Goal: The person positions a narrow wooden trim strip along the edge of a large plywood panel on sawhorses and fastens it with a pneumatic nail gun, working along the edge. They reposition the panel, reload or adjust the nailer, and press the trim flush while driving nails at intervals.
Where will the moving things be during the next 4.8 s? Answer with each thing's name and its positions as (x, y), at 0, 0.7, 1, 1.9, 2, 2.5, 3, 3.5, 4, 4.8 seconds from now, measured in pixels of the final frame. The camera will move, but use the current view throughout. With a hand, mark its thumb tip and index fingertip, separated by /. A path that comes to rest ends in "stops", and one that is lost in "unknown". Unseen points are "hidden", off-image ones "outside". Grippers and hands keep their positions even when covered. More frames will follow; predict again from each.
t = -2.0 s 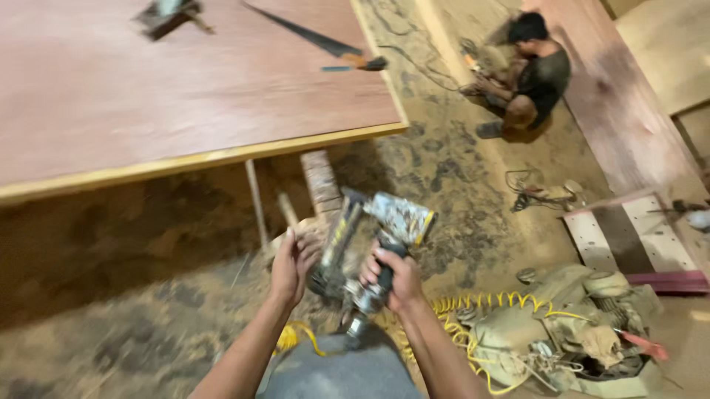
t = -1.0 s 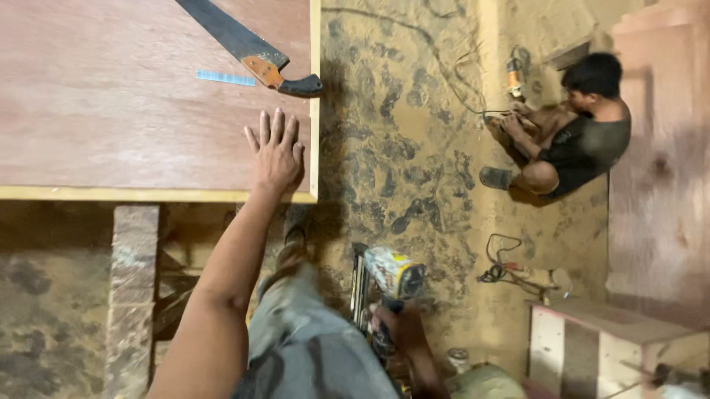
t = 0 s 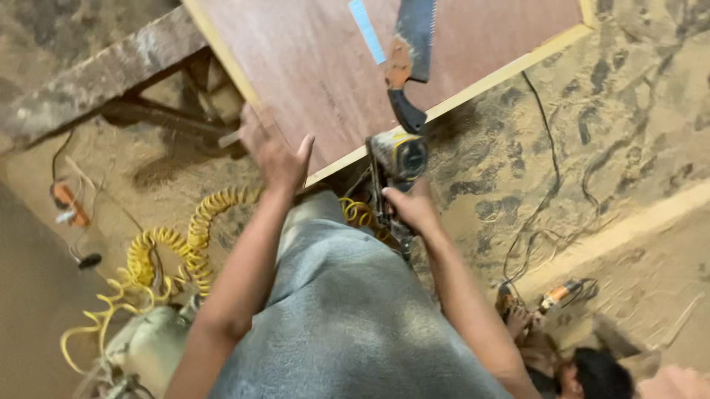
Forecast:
pneumatic nail gun: (397, 177) (382, 187) (384, 194) (388, 215) (402, 208) (498, 147) (533, 59) (516, 79) stops
left hand: (310, 134)/(261, 104) (322, 154)/(304, 143) (325, 156)/(308, 147) (374, 99)/(360, 69) (378, 97)/(363, 55) (376, 105)/(342, 63) (378, 176)/(360, 96) (369, 181)/(353, 108) (372, 182)/(358, 110) (361, 185)/(353, 124)
right hand: (389, 186)/(402, 175) (377, 209)/(380, 204) (371, 214)/(374, 203) (378, 237)/(387, 212) (393, 230)/(406, 202) (470, 158)/(475, 165) (484, 37)/(523, 17) (411, 125)/(401, 122) (407, 132)/(393, 126) (382, 153)/(374, 156)

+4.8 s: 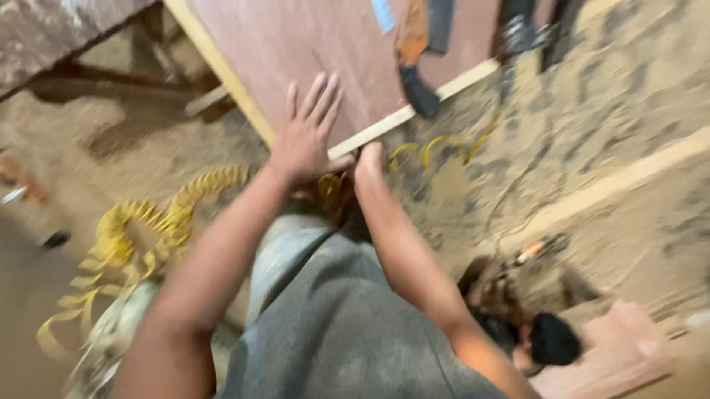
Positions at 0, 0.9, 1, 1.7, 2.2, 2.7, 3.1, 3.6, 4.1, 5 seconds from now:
pneumatic nail gun: (532, 28) outside outside (446, 89) (445, 84) (431, 95) (404, 100) (375, 107) (402, 95) (383, 105)
left hand: (347, 161)/(336, 90) (390, 121)/(364, 65) (385, 116)/(364, 63) (364, 103)/(379, 60) (364, 104)/(380, 60) (317, 102)/(249, 93) (316, 105)/(258, 84) (294, 98)/(260, 77) (314, 189)/(294, 185) (76, 213)/(72, 203)
right hand: (370, 117)/(361, 120) outside outside (468, 111)/(473, 107) (469, 100)/(477, 92) (456, 114)/(456, 104) (426, 114)/(411, 111) (400, 120)/(397, 116) (422, 107)/(416, 102) (373, 102)/(374, 101)

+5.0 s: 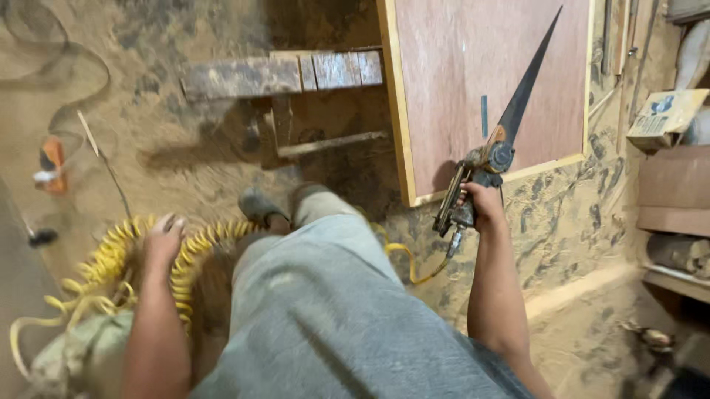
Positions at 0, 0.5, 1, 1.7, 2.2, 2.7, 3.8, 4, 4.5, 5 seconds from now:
pneumatic nail gun: (475, 183) (462, 179) (392, 141) outside outside outside outside outside outside outside
left hand: (190, 210)/(177, 203) (167, 159)/(158, 141) outside outside outside outside outside outside outside outside
right hand: (460, 182)/(460, 182) (438, 167)/(440, 173) (373, 134)/(382, 152) outside outside outside outside outside outside outside

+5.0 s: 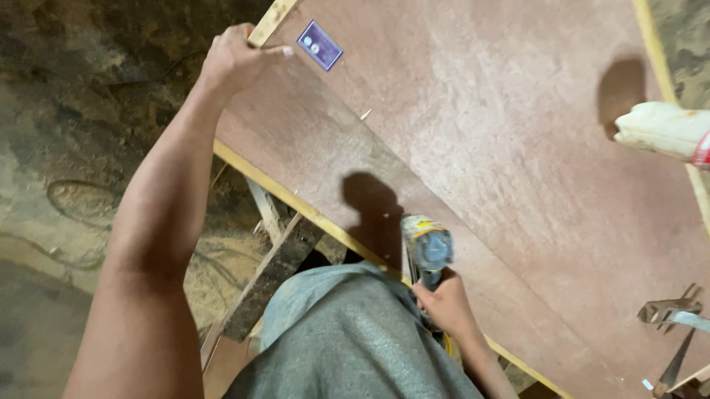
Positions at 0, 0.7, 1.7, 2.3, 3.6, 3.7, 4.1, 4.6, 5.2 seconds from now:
pneumatic nail gun: (427, 253) (387, 214) (363, 105) (338, 51) (334, 54) (330, 54) (322, 64) (326, 58) (303, 83)
left hand: (298, 53)/(268, 50) (288, 57)/(265, 53) (278, 31)/(240, 16) (208, 44)/(192, 21) (218, 78)/(199, 84) (215, 77)/(200, 84) (289, 123)/(262, 106) (297, 116)/(277, 92) (286, 141)/(266, 116)
right hand: (415, 283)/(419, 287) (376, 241)/(384, 228) (360, 144)/(361, 140) (337, 92)/(326, 70) (337, 82)/(327, 62) (334, 83)/(322, 62) (318, 103)/(306, 75) (317, 94)/(307, 74) (296, 123)/(284, 101)

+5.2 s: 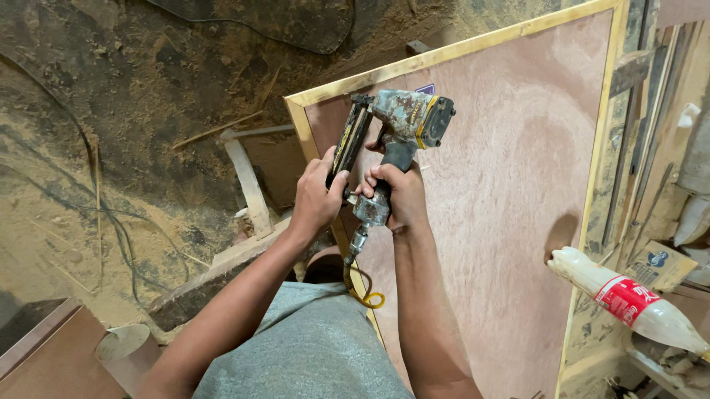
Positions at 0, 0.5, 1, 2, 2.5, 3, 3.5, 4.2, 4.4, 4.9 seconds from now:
pneumatic nail gun: (390, 142) (372, 141) (362, 142) (383, 352) (375, 384) (370, 386) (370, 391) outside outside outside
left hand: (343, 173)/(334, 145) (329, 176)/(320, 148) (321, 180)/(310, 151) (359, 289)/(374, 275) (394, 356)/(422, 337) (389, 340)/(413, 320) (374, 333)/(400, 311) outside outside outside
right hand: (377, 170)/(369, 146) (360, 172)/(352, 148) (349, 174)/(342, 151) (361, 370)/(362, 363) outside/(360, 396) outside/(357, 396) outside outside outside outside

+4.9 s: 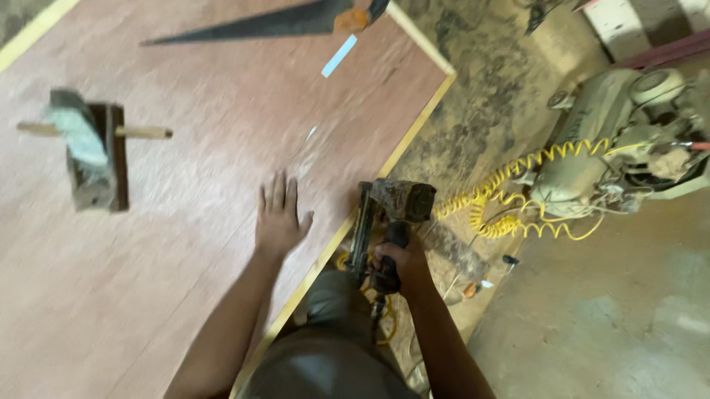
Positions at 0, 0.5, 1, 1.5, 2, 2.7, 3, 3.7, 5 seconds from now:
pneumatic nail gun: (390, 222) (421, 81) (427, 53) (424, 56) (419, 68) (404, 93) (396, 102) (374, 129) (337, 181)
left hand: (317, 210)/(294, 172) (394, 94)/(396, 85) (401, 62)/(390, 47) (396, 66)/(390, 58) (388, 80)/(384, 71) (371, 108)/(366, 97) (364, 118)/(359, 107) (342, 147)/(337, 136) (302, 202)/(297, 188)
right hand: (383, 249)/(387, 241) (412, 79)/(415, 90) (424, 53)/(421, 61) (421, 58)/(417, 62) (412, 74)/(407, 76) (397, 101)/(395, 106) (391, 111)/(387, 114) (367, 136)/(366, 142) (329, 190)/(326, 192)

